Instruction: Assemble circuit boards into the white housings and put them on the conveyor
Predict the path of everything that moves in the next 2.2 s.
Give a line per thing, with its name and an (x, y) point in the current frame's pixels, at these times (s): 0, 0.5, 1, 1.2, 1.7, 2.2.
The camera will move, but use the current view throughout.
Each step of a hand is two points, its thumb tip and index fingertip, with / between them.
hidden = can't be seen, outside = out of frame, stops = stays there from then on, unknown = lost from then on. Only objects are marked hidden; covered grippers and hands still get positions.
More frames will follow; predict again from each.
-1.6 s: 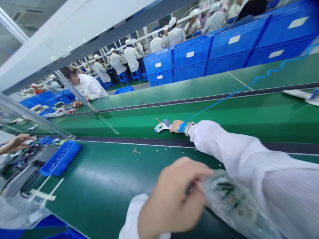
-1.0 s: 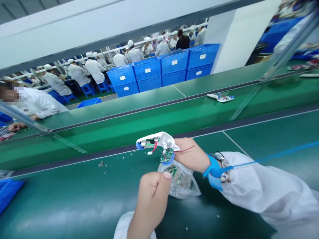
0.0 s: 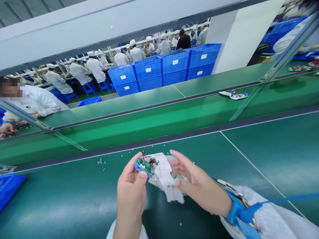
white housing with circuit board: (160, 173) (165, 180) (167, 179) (164, 175) (165, 179) (165, 173)
left hand: (146, 165)/(140, 153) (142, 169)/(147, 157) (159, 175)/(154, 159) (166, 181)/(160, 161) (168, 188)/(165, 165) (170, 190)/(166, 163)
right hand: (172, 176)/(166, 153) (167, 189)/(160, 194) (170, 163)/(174, 177) (169, 173)/(174, 189) (171, 175)/(181, 192) (170, 174)/(185, 189)

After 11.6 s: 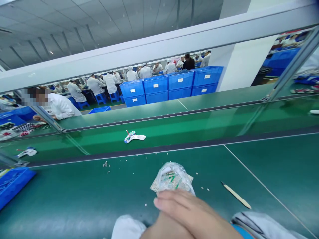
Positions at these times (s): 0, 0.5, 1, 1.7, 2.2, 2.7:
white housing with circuit board: (134, 137) (134, 137) (143, 132) (174, 186) (186, 181) (194, 188)
left hand: (210, 228)/(202, 217) (160, 189)/(162, 176) unknown
right hand: outside/(165, 193) (151, 154)/(147, 150) (148, 140)/(148, 138) (178, 211)/(178, 205) (198, 222)/(172, 219) (175, 192)/(166, 191)

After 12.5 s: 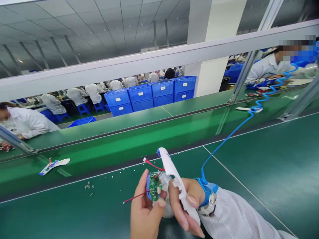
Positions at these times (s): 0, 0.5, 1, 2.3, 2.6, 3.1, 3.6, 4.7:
white housing with circuit board: (172, 181) (168, 187) (162, 202) (159, 210) (160, 208) (159, 205) (159, 207) (167, 228)
left hand: (162, 194)/(149, 173) (150, 184)/(141, 173) (167, 201)/(161, 190) (148, 197)/(145, 185) (148, 198)/(139, 183) (155, 211)/(149, 186) (158, 218)/(152, 189) (172, 229)/(154, 201)
right hand: (194, 200)/(184, 228) (190, 210)/outside (159, 192)/(161, 198) (155, 208)/(152, 204) (162, 194)/(162, 205) (157, 199)/(168, 216) (165, 202)/(175, 215) (171, 216)/outside

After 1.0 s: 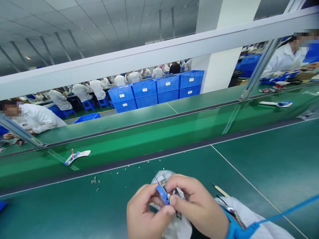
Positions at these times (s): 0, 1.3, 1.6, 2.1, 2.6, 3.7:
white housing with circuit board: (169, 202) (167, 211) (168, 209) (167, 207) (167, 209) (176, 231)
left hand: (176, 204)/(169, 192) (156, 199)/(152, 185) (155, 199)/(146, 183) (166, 217)/(158, 188) (170, 224)/(161, 192) (184, 236)/(162, 203)
right hand: (168, 194)/(169, 200) (164, 211)/(160, 206) (172, 197)/(171, 208) (167, 203)/(179, 222) (176, 206)/(187, 221) (182, 221)/outside

